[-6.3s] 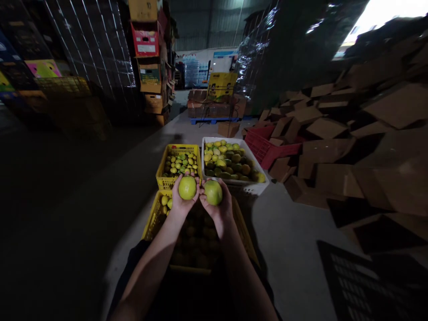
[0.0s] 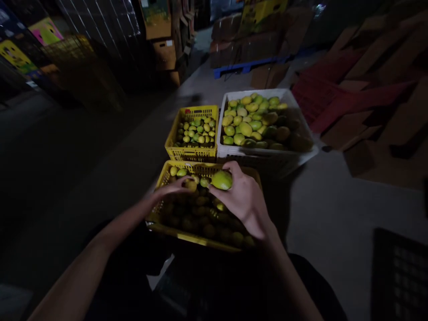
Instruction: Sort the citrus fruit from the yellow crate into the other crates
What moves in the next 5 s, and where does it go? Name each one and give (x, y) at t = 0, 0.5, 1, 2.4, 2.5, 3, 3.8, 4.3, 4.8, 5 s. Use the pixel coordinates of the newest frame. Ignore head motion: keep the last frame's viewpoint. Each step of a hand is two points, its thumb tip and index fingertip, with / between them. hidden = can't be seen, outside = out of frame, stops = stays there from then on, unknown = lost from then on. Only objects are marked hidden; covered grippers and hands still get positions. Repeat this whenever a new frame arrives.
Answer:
large green-yellow lemon: (222, 180) (209, 174) hidden (204, 158) (204, 158) (195, 165) (192, 169) (194, 174) (198, 176) (198, 174)
bright yellow lemon: (191, 185) (174, 171) (180, 170) (182, 166) (182, 166) (170, 153) (171, 151) (172, 154) (177, 155) (172, 154)
left hand: (191, 192)/(195, 181) (171, 158)/(180, 162) (178, 153)/(186, 157) (183, 153)/(184, 161) (183, 153)/(185, 161) (164, 144)/(176, 143) (178, 153)/(172, 145) (177, 155)/(178, 148) (183, 159)/(179, 150) (167, 151)/(171, 150)
right hand: (211, 183)/(220, 171) (202, 169)/(204, 162) unknown

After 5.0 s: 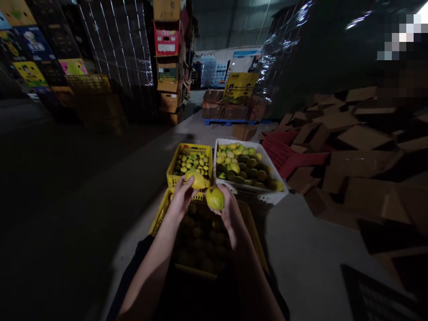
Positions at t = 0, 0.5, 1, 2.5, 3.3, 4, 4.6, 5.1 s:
large green-yellow lemon: (215, 199) (220, 195) (216, 194) (219, 201) (212, 193) (210, 192) (209, 191) (207, 209)
bright yellow lemon: (195, 180) (197, 186) (195, 188) (192, 197) (191, 189) (195, 183) (192, 179) (201, 184)
left hand: (193, 178)/(192, 177) (190, 184)/(193, 182) (189, 187)/(199, 176) (194, 182)/(200, 190) (186, 182)/(192, 178) (196, 184)/(190, 174) (196, 179)/(188, 172) (201, 181)/(199, 178)
right hand: (217, 183)/(215, 188) (226, 180)/(216, 184) (213, 188)/(214, 184) (222, 183)/(214, 191) (219, 183)/(213, 184) unknown

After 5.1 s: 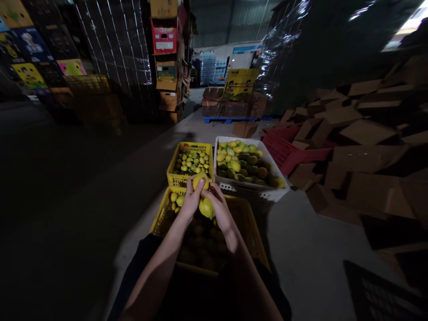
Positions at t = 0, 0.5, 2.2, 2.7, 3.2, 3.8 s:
large green-yellow lemon: (207, 207) (216, 199) (217, 199) (206, 187) (207, 190) (203, 184)
bright yellow lemon: (201, 182) hidden hidden (223, 188) (225, 188) (223, 184)
left hand: (200, 179)/(199, 176) (221, 200)/(215, 183) (217, 199)/(217, 195) (206, 186)/(209, 188) (208, 187)/(208, 184) (208, 188)/(201, 174)

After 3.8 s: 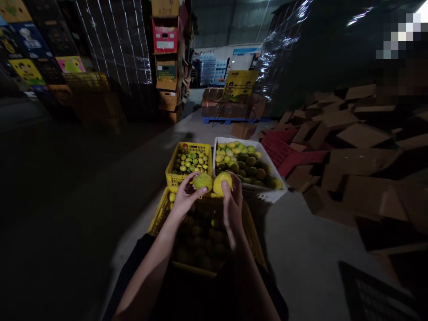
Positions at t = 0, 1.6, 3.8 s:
large green-yellow lemon: (203, 184) (197, 190) (160, 190)
bright yellow lemon: (222, 185) (212, 190) (184, 224)
left hand: (208, 188)/(200, 174) (192, 177)/(198, 181) (158, 184)/(160, 177)
right hand: (225, 181)/(226, 174) (220, 181)/(213, 180) (185, 224)/(186, 218)

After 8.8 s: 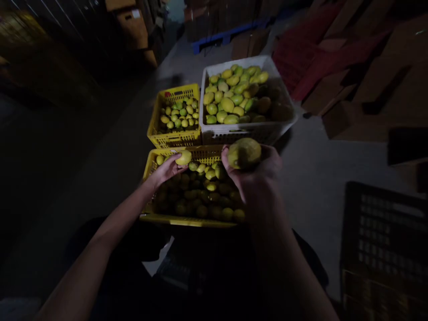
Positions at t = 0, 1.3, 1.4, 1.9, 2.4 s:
smooth yellow lemon: (183, 158) (144, 149) (135, 150) (136, 159) (133, 160)
large dull yellow-green lemon: (244, 154) (158, 142) (154, 145) (158, 157) (155, 158)
left hand: (177, 155)/(181, 153) (131, 141)/(140, 129) (122, 141)/(131, 128) (124, 143)/(135, 139) (125, 145)/(129, 140)
right hand: (256, 142)/(254, 140) (155, 155)/(162, 120) (150, 159)/(160, 124) (162, 134)/(153, 156) (144, 153)/(152, 160)

